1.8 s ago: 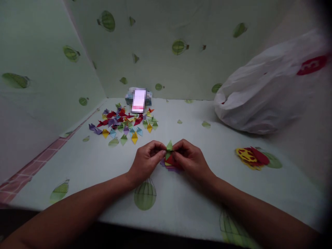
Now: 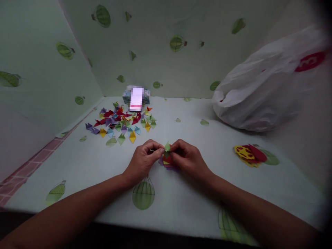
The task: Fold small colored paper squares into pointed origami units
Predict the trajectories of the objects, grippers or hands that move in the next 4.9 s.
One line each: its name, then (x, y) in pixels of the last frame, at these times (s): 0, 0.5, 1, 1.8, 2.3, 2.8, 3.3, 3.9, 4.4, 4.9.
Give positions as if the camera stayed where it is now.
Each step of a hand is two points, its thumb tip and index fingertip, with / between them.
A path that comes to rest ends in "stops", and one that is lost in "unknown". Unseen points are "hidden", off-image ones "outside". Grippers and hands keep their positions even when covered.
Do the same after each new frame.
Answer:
small green origami piece: (167, 150) (166, 152) (165, 154) (165, 158) (165, 159) (164, 160) (165, 157) (167, 151) stops
left hand: (164, 149)/(165, 153) (163, 150)/(165, 151) (164, 150)/(164, 153) (164, 150)/(167, 151) (165, 150)/(168, 151) (163, 149)/(165, 153) (162, 150)/(168, 150) (161, 148)/(164, 146) (163, 150)/(162, 156) (163, 149)/(163, 153)
right hand: (172, 154)/(172, 155) (170, 156)/(172, 155) (169, 157)/(172, 156) (168, 159)/(172, 157) (169, 160)/(171, 156) (168, 161)/(171, 156) (169, 159)/(172, 156) (171, 155)/(174, 154) stops

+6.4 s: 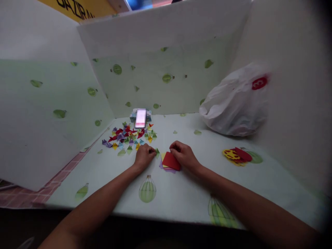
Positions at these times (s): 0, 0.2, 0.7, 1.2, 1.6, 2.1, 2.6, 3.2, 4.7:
right hand: (173, 150)/(171, 151) (174, 152)/(169, 152) (165, 152)/(158, 148) (160, 151)/(158, 151) stops

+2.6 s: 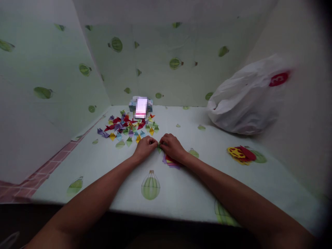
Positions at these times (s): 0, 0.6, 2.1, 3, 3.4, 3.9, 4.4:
left hand: (156, 143)/(157, 146) (156, 143)/(157, 147) (156, 143)/(157, 147) (157, 143)/(157, 147) (157, 142)/(157, 146) (157, 144)/(158, 147) (151, 134)/(153, 135)

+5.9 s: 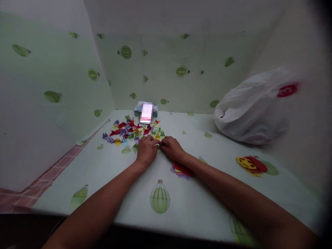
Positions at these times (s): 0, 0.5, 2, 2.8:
left hand: (156, 145)/(161, 143) (156, 146)/(160, 143) (154, 144)/(157, 143) (151, 140)/(154, 138)

